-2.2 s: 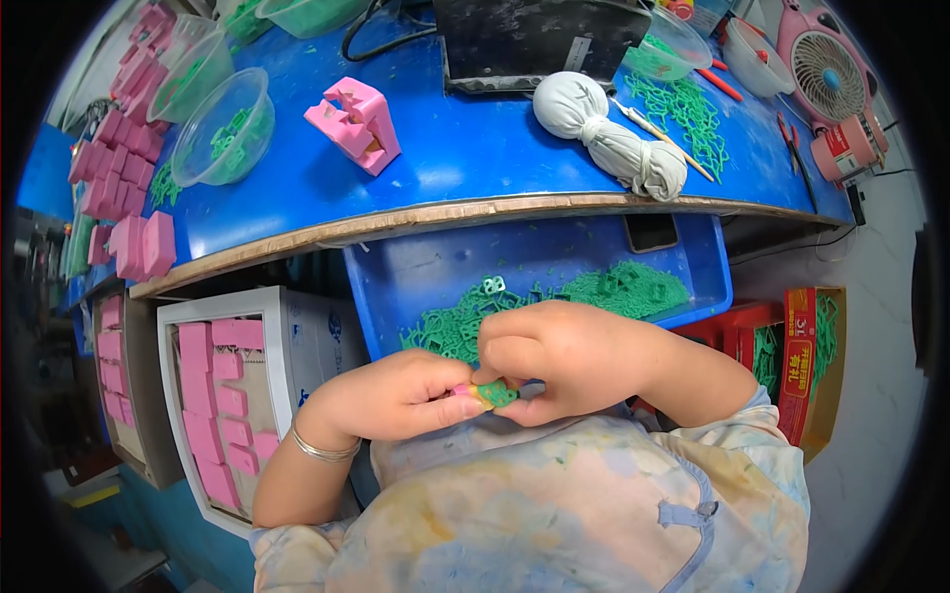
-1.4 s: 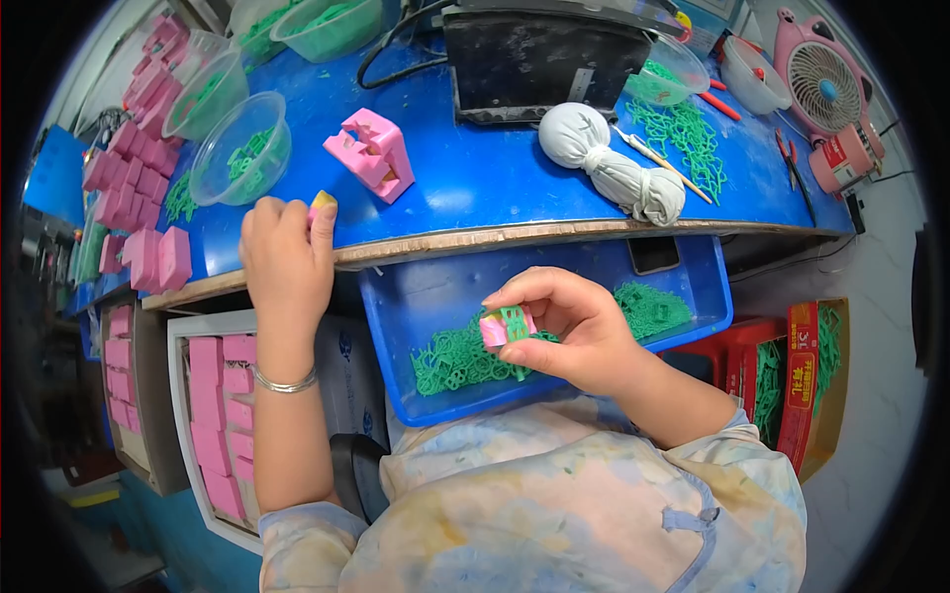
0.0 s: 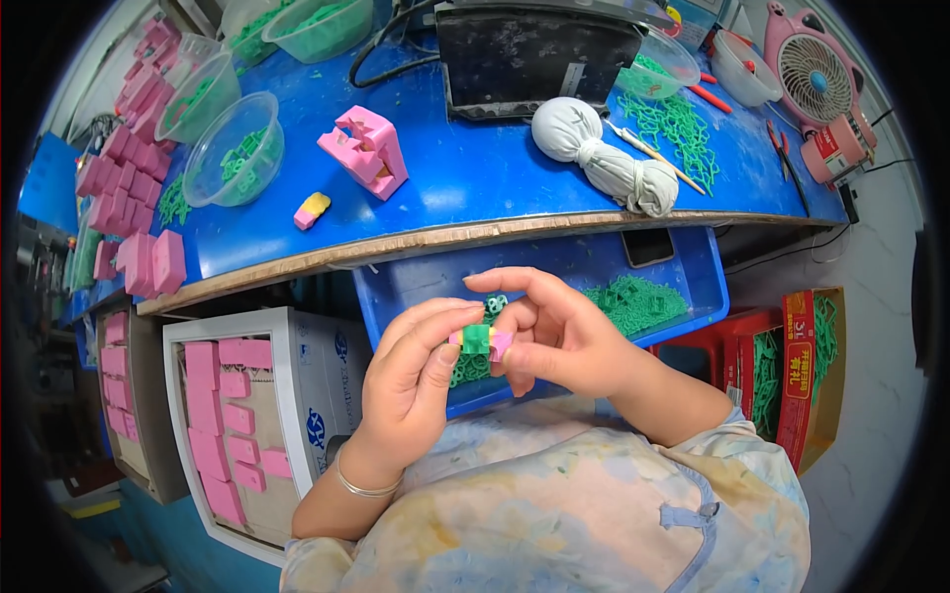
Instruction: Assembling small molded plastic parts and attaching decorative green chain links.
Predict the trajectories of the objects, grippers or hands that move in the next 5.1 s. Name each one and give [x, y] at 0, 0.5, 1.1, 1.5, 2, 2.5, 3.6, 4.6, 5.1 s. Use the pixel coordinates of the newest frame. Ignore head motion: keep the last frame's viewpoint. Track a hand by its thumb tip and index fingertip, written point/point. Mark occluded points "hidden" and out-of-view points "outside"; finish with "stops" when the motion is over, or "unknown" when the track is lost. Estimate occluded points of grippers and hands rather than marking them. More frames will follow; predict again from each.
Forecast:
green molded lattice ring with stem: [475, 339] [467, 343] [469, 352] [469, 363] [465, 365] [467, 366] [479, 377] [463, 374] [470, 356]
small pink and yellow mold insert half: [496, 344] [485, 337] [490, 346] [488, 356] [487, 358] [498, 359] hidden [520, 361] [552, 368]
left hand: [455, 349]/[469, 310] [478, 371]/[465, 317] [474, 383]/[471, 325] [490, 379]/[483, 337] [484, 385]/[471, 339] [486, 380]/[469, 335] [502, 413]/[467, 365] [495, 405]/[459, 380] [477, 385]/[469, 363]
right hand: [496, 355]/[472, 287] [494, 356]/[483, 322] [501, 355]/[493, 325] [490, 351]/[488, 338] [502, 344]/[500, 340] [512, 337]/[513, 346] [487, 369]/[472, 361] [479, 370]/[466, 349] [495, 382]/[500, 358]

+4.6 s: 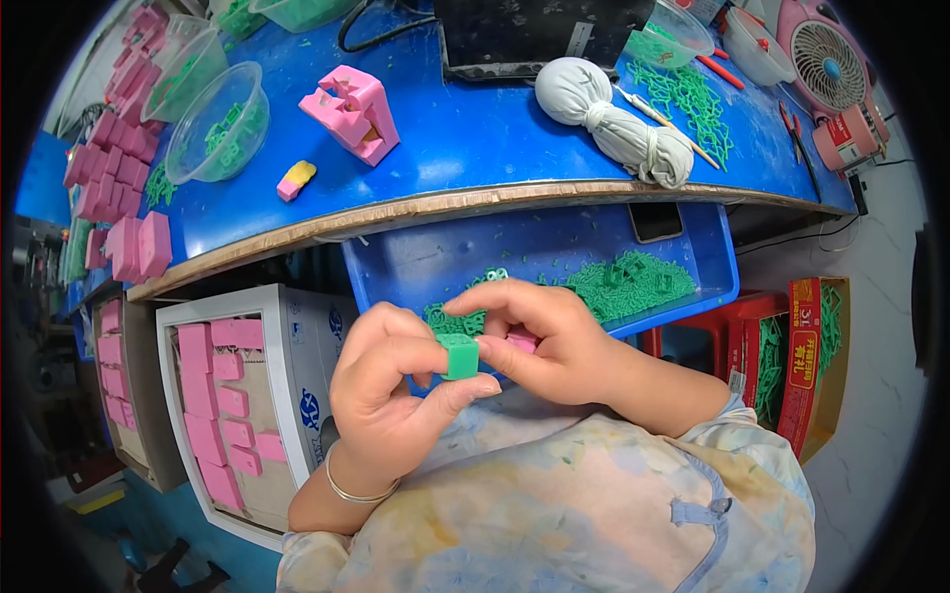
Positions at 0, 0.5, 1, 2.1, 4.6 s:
green molded lattice ring with stem: [459, 356] [466, 336] [468, 344] [465, 346] [456, 371]
small pink and yellow mold insert half: [521, 341] [556, 351] [552, 361] [553, 364] hidden
left hand: [493, 390]/[454, 363] [473, 367]/[465, 344] [466, 365]/[468, 349] [462, 365]/[460, 357] [488, 398]/[464, 336]
right hand: [476, 350]/[462, 327] [493, 366]/[499, 339] [484, 376]/[496, 348] [496, 370]/[499, 355] unknown

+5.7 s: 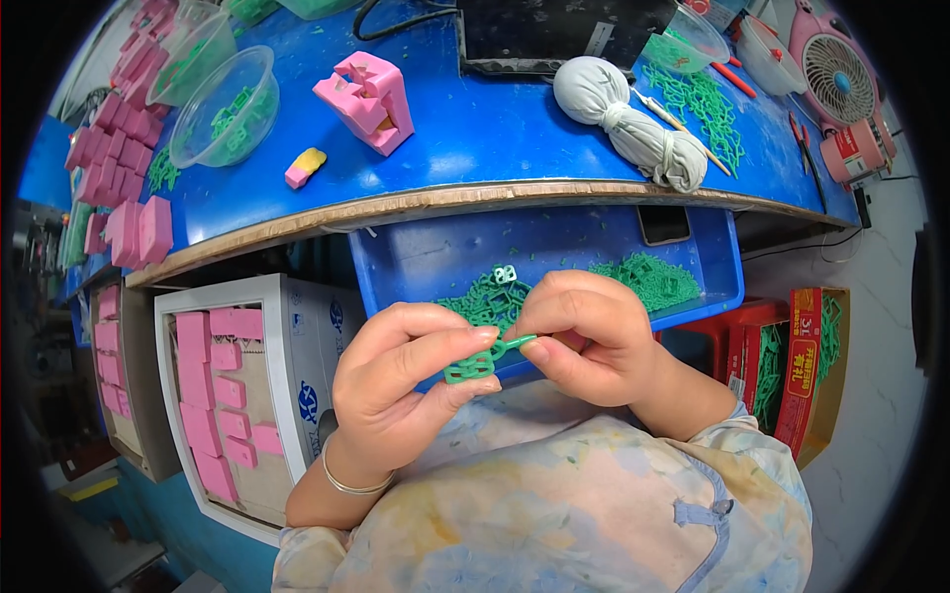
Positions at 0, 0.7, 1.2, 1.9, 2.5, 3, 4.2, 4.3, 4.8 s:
green molded lattice ring with stem: [471, 365] [473, 363] [477, 368] [479, 372] [441, 320] [457, 360] hidden hidden hidden
small pink and yellow mold insert half: [306, 168] [306, 168] [306, 168] [306, 168] [306, 168] [306, 168] [416, 269] [452, 286] [513, 196]
small pink and yellow mold insert half: hidden hidden hidden hidden hidden hidden [477, 267] [480, 281] [538, 206]
left hand: [494, 385]/[485, 331] [494, 381]/[493, 331] [503, 386]/[496, 331] [503, 379]/[493, 328] [463, 344]/[468, 306] [475, 355]/[471, 331] [414, 293]/[399, 252] [429, 302]/[424, 266] [463, 298]/[420, 198]
right hand: [522, 349]/[519, 337] [519, 338]/[512, 331] [516, 343]/[509, 335] [489, 370]/[492, 357] [496, 344]/[492, 343] [495, 352]/[511, 345] [502, 268]/[465, 230] [503, 277]/[468, 248] [523, 215]/[546, 179]

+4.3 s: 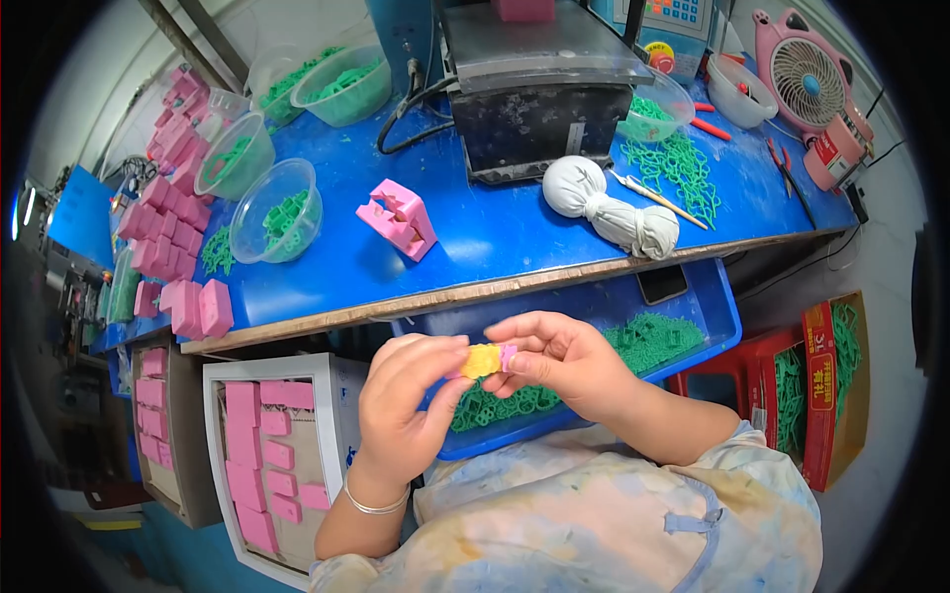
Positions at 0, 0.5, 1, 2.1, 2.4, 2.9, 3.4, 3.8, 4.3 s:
small pink and yellow mold insert half: [473, 363] [506, 293] [487, 306] [447, 296] [459, 318] [477, 330] [487, 325] [486, 341] [485, 350]
small pink and yellow mold insert half: [497, 357] [535, 296] [516, 315] [490, 338] [483, 344] [500, 361] [502, 341] [484, 362] [502, 346]
white tied cloth powder pouch: [606, 208] [606, 208] [606, 208] [512, 318] [592, 216] stops
left hand: [459, 376]/[452, 349] [485, 371]/[445, 301] [488, 317]/[498, 283] [454, 303]/[476, 287] [459, 323]/[478, 307] [476, 345]/[485, 318] [487, 346]/[490, 301] [455, 342]/[471, 318] [481, 366]/[466, 314]
right hand: [514, 353]/[487, 332] [525, 304]/[538, 274] [505, 326]/[512, 306] [542, 348]/[534, 310] [580, 256]/[577, 234] [510, 338]/[515, 328] [504, 342]/[512, 324] [492, 378]/[508, 359] [507, 377]/[505, 349]

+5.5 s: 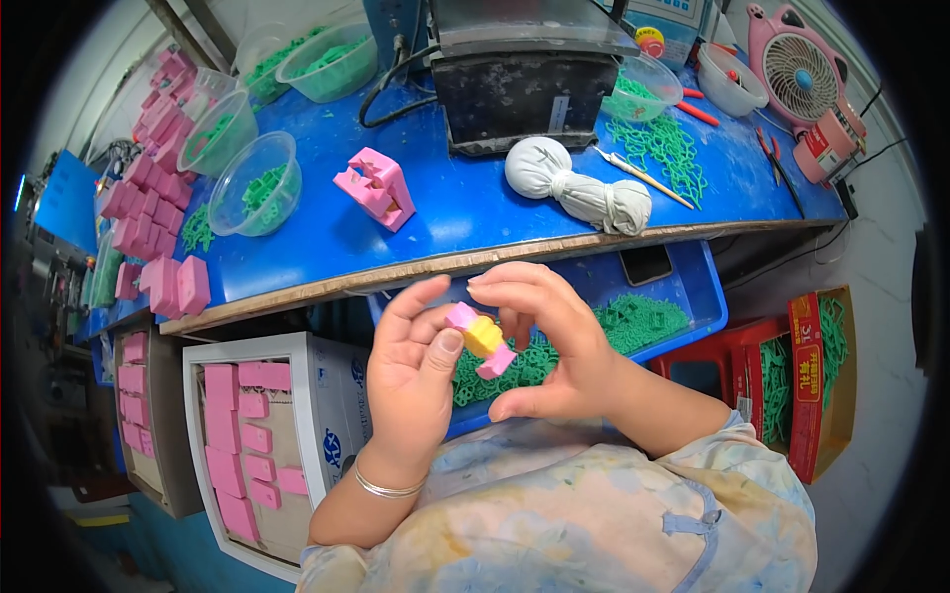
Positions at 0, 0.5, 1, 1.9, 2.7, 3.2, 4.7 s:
small pink and yellow mold insert half: [472, 326] [483, 188] [484, 168] [484, 168] [484, 168] [477, 170] [475, 292]
small pink and yellow mold insert half: [491, 353] [485, 209] [485, 189] [485, 189] [485, 189] [490, 186] [485, 327]
pink split rubber mold block: [377, 188] [377, 188] [398, 243] [406, 241] [376, 207] [391, 212] [391, 212]
white tied cloth powder pouch: [573, 184] [573, 184] [573, 184] [536, 195] [585, 158] [607, 175] [607, 175]
left hand: [459, 333]/[444, 280] [375, 237]/[319, 200] [365, 256]/[353, 215] [456, 314]/[397, 221] [447, 286]/[368, 220] [442, 297]/[382, 240] [481, 349]/[466, 302]
right hand: [489, 402]/[484, 307] [483, 222]/[490, 179] [479, 282]/[449, 247] [558, 240]/[567, 200] [592, 169]/[599, 152] [481, 193]/[498, 173] [479, 298]/[491, 289]

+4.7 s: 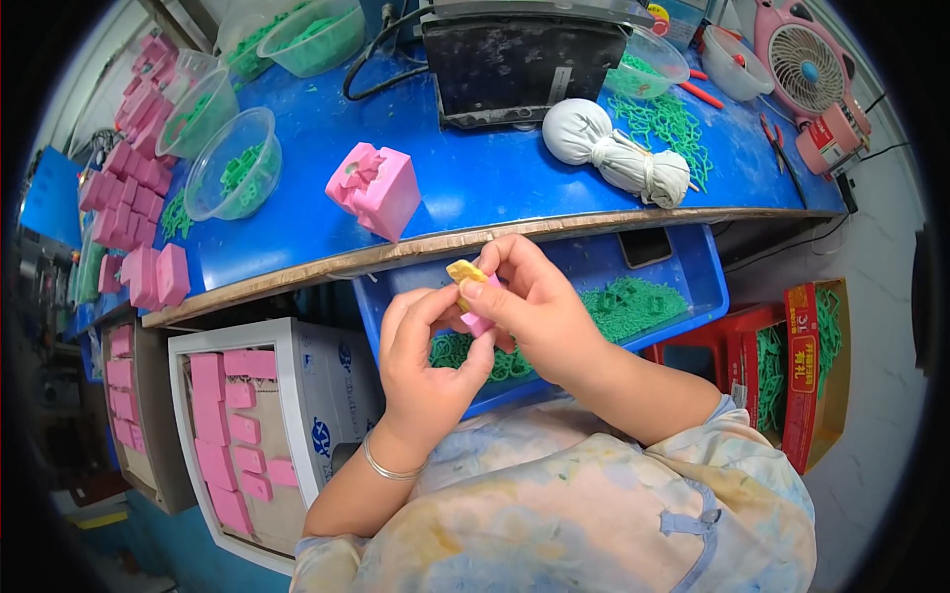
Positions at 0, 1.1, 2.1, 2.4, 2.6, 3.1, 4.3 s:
small pink and yellow mold insert half: [468, 276] [433, 338] [467, 328] [441, 310] [452, 316] [477, 342] [398, 206]
small pink and yellow mold insert half: [478, 313] [469, 343] [480, 361] [451, 331] [463, 341] [466, 311] hidden
left hand: [473, 335]/[457, 286] [453, 376]/[405, 259] [456, 354]/[457, 289] [460, 344]/[419, 270] [455, 351]/[413, 265] [419, 343]/[397, 255] [375, 228]/[368, 197]
right hand: [471, 282]/[484, 271] [474, 369]/[463, 323] [477, 375]/[456, 309] [475, 367]/[465, 271] [482, 358]/[459, 279] [476, 359]/[450, 295] [411, 241]/[411, 180]

